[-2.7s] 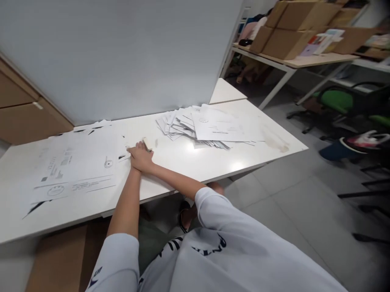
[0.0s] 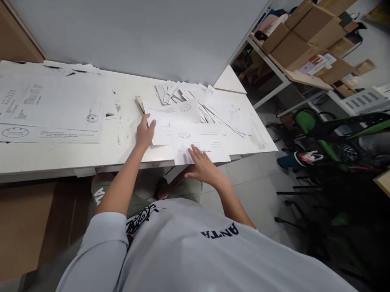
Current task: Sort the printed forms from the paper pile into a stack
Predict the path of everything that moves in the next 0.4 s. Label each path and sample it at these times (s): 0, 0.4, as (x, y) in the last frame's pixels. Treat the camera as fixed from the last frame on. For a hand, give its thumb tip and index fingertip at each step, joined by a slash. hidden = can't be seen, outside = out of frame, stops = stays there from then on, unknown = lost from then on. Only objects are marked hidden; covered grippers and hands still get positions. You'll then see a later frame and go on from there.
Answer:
stamped printed form set with bold title: (192, 142) (191, 133)
right hand: (183, 170)/(187, 146) (183, 157)/(184, 143)

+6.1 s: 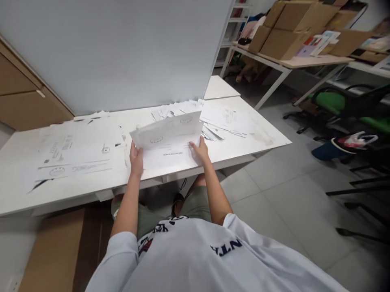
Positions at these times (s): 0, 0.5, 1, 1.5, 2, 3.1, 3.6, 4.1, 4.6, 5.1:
stamped printed form set with bold title: (169, 141) (171, 132) (175, 138) (170, 139) (170, 149) (172, 149) (160, 116) (118, 133) (81, 149) (81, 149)
left hand: (143, 143)/(132, 133) (137, 134)/(137, 126) (138, 143)/(140, 135) (137, 134)/(136, 138) (139, 133)/(136, 125) (144, 135)/(144, 127) (147, 140)/(145, 133) (150, 139)/(146, 131) (143, 135)/(142, 128) (142, 132)/(140, 126)
right hand: (191, 139)/(197, 134) (204, 130)/(206, 129) (204, 134)/(203, 133) (203, 130)/(203, 132) (192, 139)/(193, 140) (194, 141)/(196, 143) (183, 127)/(185, 129) unknown

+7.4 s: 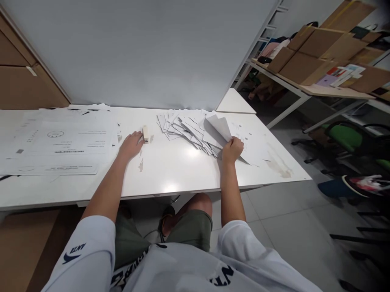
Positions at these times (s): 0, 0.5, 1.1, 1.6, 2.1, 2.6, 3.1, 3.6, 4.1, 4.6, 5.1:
stamped printed form set with table: (233, 138) (228, 141) (220, 162) (206, 175) (195, 186) (187, 199) (192, 184) (165, 202) (131, 200) (148, 205) (158, 171)
loose white printed sheet: hidden hidden (222, 161) (209, 174) (199, 183) (222, 132) (219, 134) (210, 140) (210, 140) (216, 135) (218, 138)
left hand: (142, 140)/(143, 133) (143, 139)/(143, 133) (142, 139)/(143, 132) (144, 140)/(147, 131) (181, 155)/(181, 152) (187, 121)/(187, 119) (188, 138)/(187, 132) (108, 220)/(113, 207) (110, 217)/(110, 209) (120, 223)/(119, 213) (122, 186)/(119, 178)
right hand: (232, 142)/(229, 137) (229, 160)/(224, 154) (209, 188)/(210, 178) (206, 199)/(201, 199) (192, 213)/(188, 216) (195, 228)/(188, 227) (196, 209)/(189, 206) (169, 233)/(165, 233) (169, 210)/(156, 206) (204, 165)/(206, 160) (200, 171)/(199, 170)

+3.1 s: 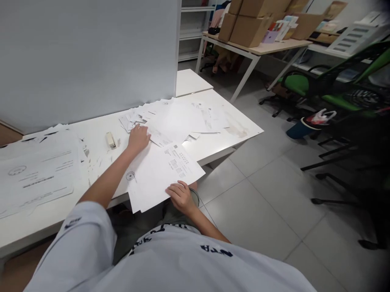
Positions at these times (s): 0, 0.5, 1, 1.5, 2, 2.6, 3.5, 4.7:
stamped printed form set with table: (163, 174) (143, 198) (105, 210) (127, 208) (106, 185) (114, 194) (123, 178) (132, 160)
loose white printed sheet: (174, 123) (166, 132) (166, 132) (170, 126) (174, 128) stops
left hand: (149, 136)/(148, 130) (96, 232)/(100, 220) (98, 229)/(98, 222) (107, 230)/(106, 222) (93, 199)/(92, 194) (93, 193)/(94, 191) (100, 187)/(93, 180) (111, 155)/(115, 144)
right hand: (170, 194)/(164, 193) (152, 221)/(149, 222) (142, 203)/(130, 204) (171, 155)/(173, 149) (158, 162)/(160, 161) (164, 163)/(164, 160) (157, 161)/(158, 160) (160, 147)/(159, 147)

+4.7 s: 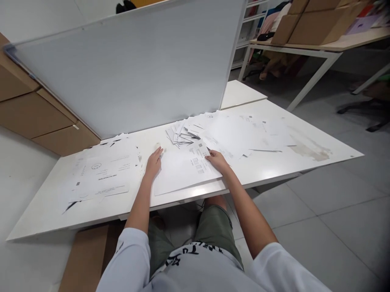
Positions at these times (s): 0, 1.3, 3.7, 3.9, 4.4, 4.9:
stamped printed form set with table: (184, 168) (183, 175) (98, 180) stops
loose white printed sheet: (229, 135) (229, 135) (229, 135) (230, 137) (237, 142) (232, 150)
left hand: (160, 159)/(164, 150) (155, 165)/(161, 153) unknown
right hand: (206, 157)/(205, 157) (210, 162)/(210, 160) (147, 172)/(146, 156) (198, 154)/(203, 141) (238, 164)/(236, 159) (230, 177)/(229, 168)

